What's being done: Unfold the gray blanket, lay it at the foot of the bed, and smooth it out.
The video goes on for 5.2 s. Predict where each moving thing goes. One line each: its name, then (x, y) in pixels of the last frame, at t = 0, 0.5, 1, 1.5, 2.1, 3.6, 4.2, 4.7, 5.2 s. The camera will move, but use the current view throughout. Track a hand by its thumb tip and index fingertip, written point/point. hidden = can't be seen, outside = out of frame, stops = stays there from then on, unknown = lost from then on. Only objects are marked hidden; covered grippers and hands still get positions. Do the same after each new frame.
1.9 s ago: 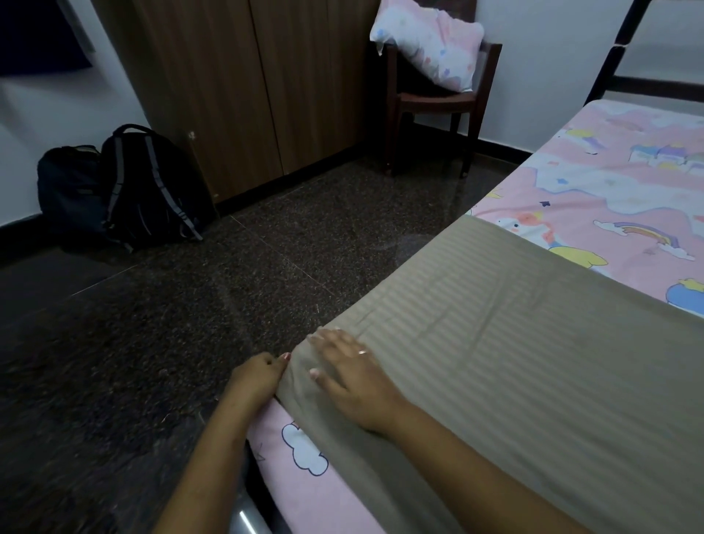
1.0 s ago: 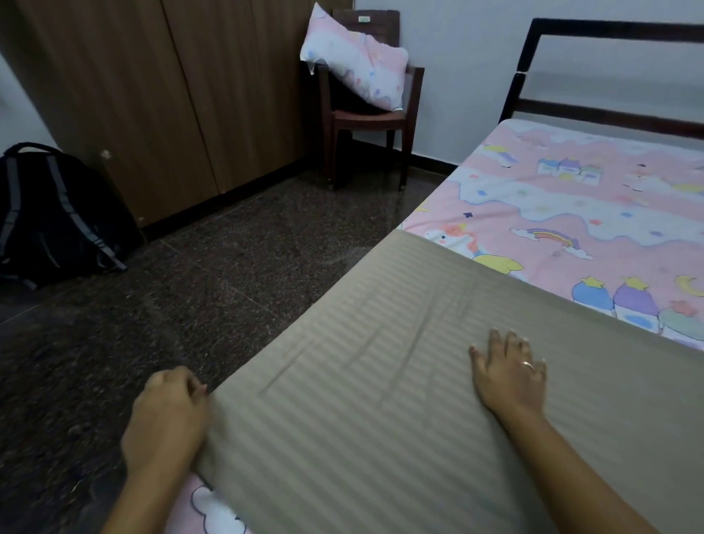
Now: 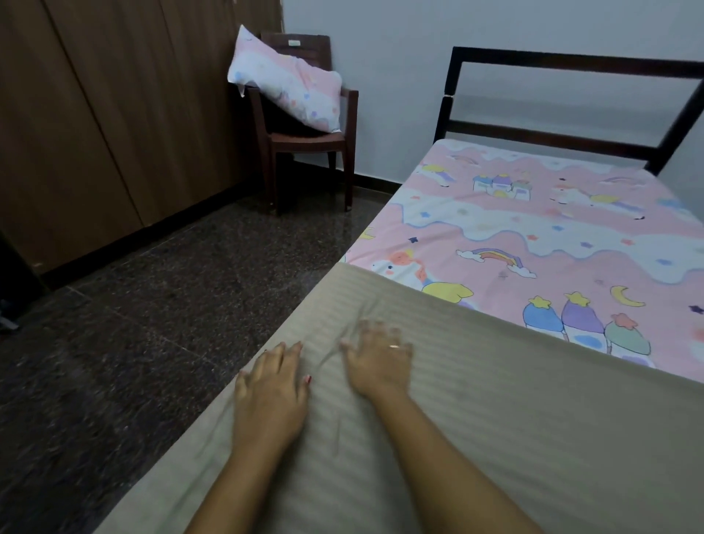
gray striped blanket: (440, 424) (440, 404) (442, 384) (434, 410) (427, 431) (447, 498) (442, 492) (434, 468) (456, 468)
left hand: (306, 372)/(298, 343) (265, 359)/(253, 339) (263, 380)/(262, 377) (153, 442)/(158, 431) (115, 471)/(124, 497) (72, 491)/(83, 486) (117, 490)/(126, 483) (83, 504)/(89, 500) (71, 496)/(85, 487)
right hand: (347, 340)/(367, 317) (414, 314)/(439, 303) (245, 308)/(263, 313) (281, 339)/(302, 319) (243, 378)/(272, 352) outside/(72, 523) outside (116, 521)/(147, 456) (218, 467)/(236, 416)

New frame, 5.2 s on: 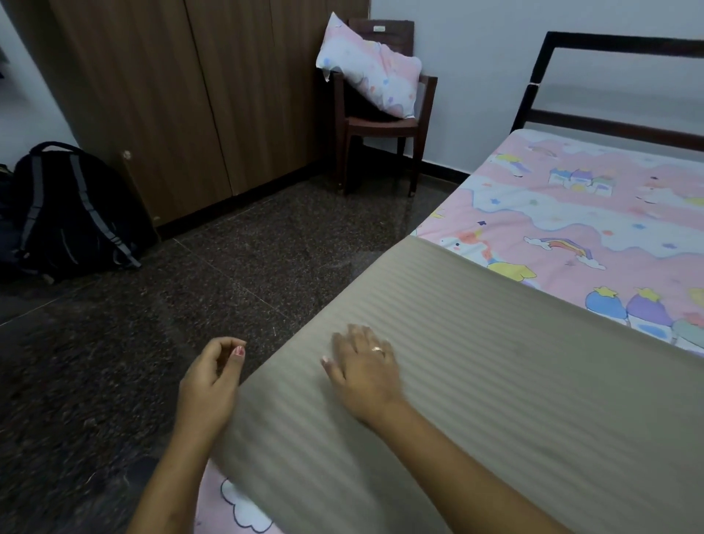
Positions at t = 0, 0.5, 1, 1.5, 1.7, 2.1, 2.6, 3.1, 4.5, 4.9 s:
gray striped blanket: (506, 391) (518, 417) (531, 444) (522, 430) (519, 426) (529, 436) (532, 454) (521, 440) (525, 429) (525, 429)
left hand: (240, 349)/(247, 346) (371, 366)/(378, 355) outside outside outside outside outside outside (498, 327)/(492, 304) (405, 274)/(403, 257)

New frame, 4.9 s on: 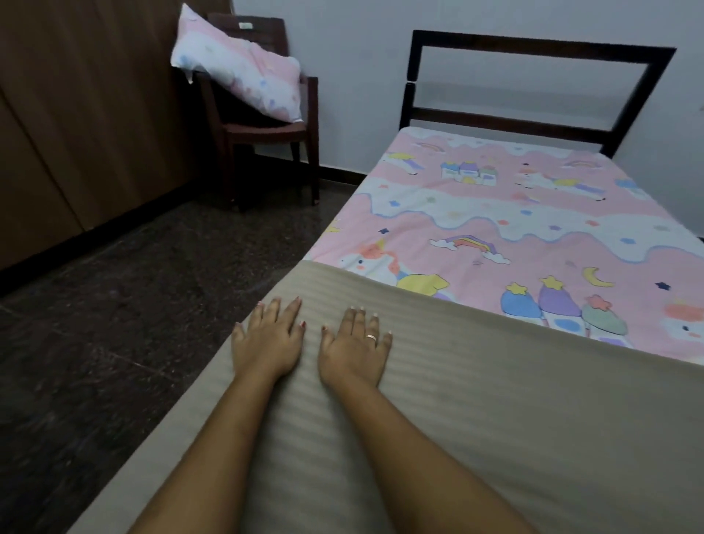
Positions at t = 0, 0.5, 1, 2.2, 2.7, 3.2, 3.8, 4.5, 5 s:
left hand: (301, 317)/(297, 293) (310, 321)/(296, 299) (532, 391)/(487, 343) outside outside outside outside outside outside
right hand: (329, 325)/(355, 305) (321, 316)/(322, 289) (608, 369)/(612, 349) outside unknown

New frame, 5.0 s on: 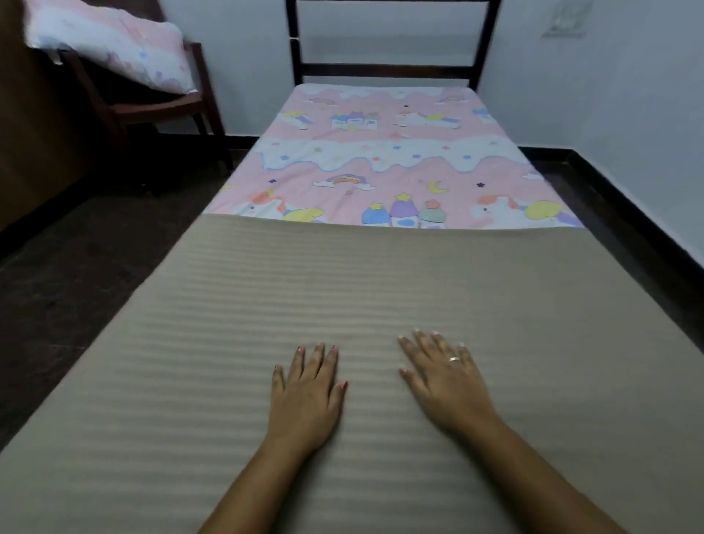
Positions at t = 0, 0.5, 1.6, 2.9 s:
left hand: (344, 373)/(333, 338) (490, 404)/(482, 374) (307, 343)/(305, 323) (321, 348)/(304, 321)
right hand: (408, 367)/(400, 331) outside (378, 337)/(384, 310) (473, 354)/(471, 337)

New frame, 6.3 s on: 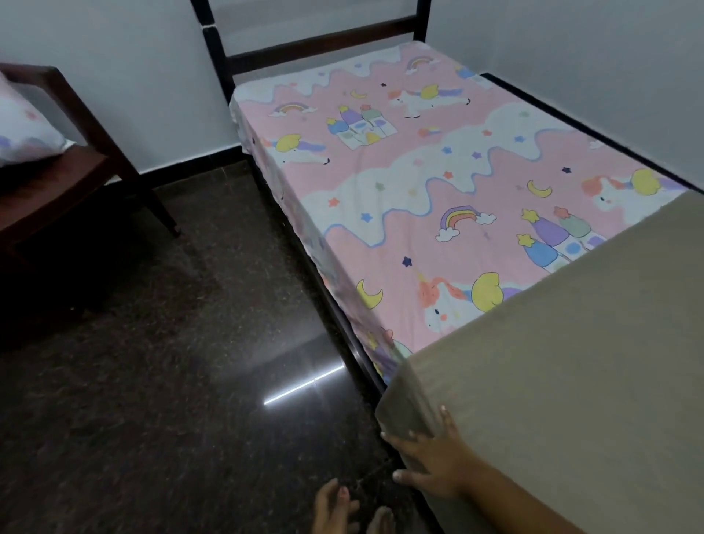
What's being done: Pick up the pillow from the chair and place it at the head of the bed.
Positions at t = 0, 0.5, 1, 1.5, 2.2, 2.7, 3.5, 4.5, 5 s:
pink unicorn bedsheet: (440, 165) (440, 165) (433, 183) (430, 177) (427, 173) (427, 166) (436, 172) (436, 172) (398, 145)

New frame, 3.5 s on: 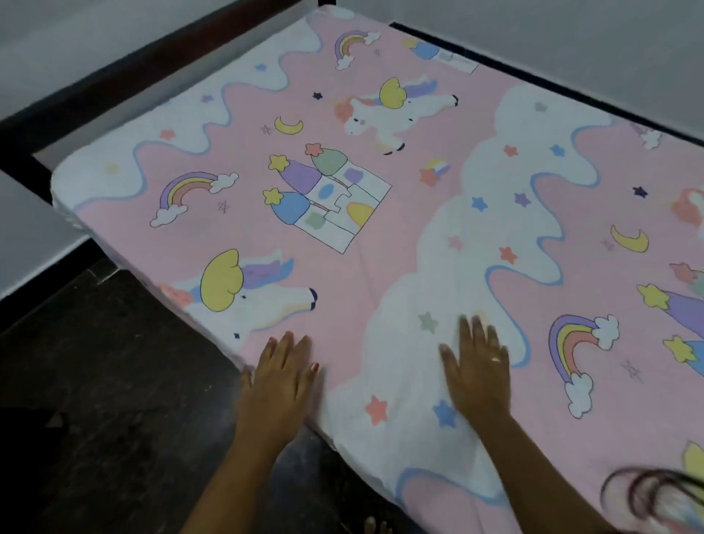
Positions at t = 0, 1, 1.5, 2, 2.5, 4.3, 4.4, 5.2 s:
pink unicorn bedsheet: (484, 237) (484, 237) (424, 228) (403, 205) (346, 198) (341, 195) (325, 186) (307, 176)
left hand: (314, 365)/(305, 332) (221, 310)/(224, 278) (99, 249)/(99, 242) (94, 215)/(81, 216) (72, 204)/(80, 223) (72, 224)/(71, 234) (64, 209)/(61, 224) (108, 175)/(115, 163)
right hand: (443, 338)/(457, 331) (236, 307)/(260, 288) (265, 261)/(299, 264) (171, 206)/(190, 192) (143, 213)/(173, 206) (199, 204)/(238, 201) (198, 206)/(242, 208) (197, 210)/(232, 214)

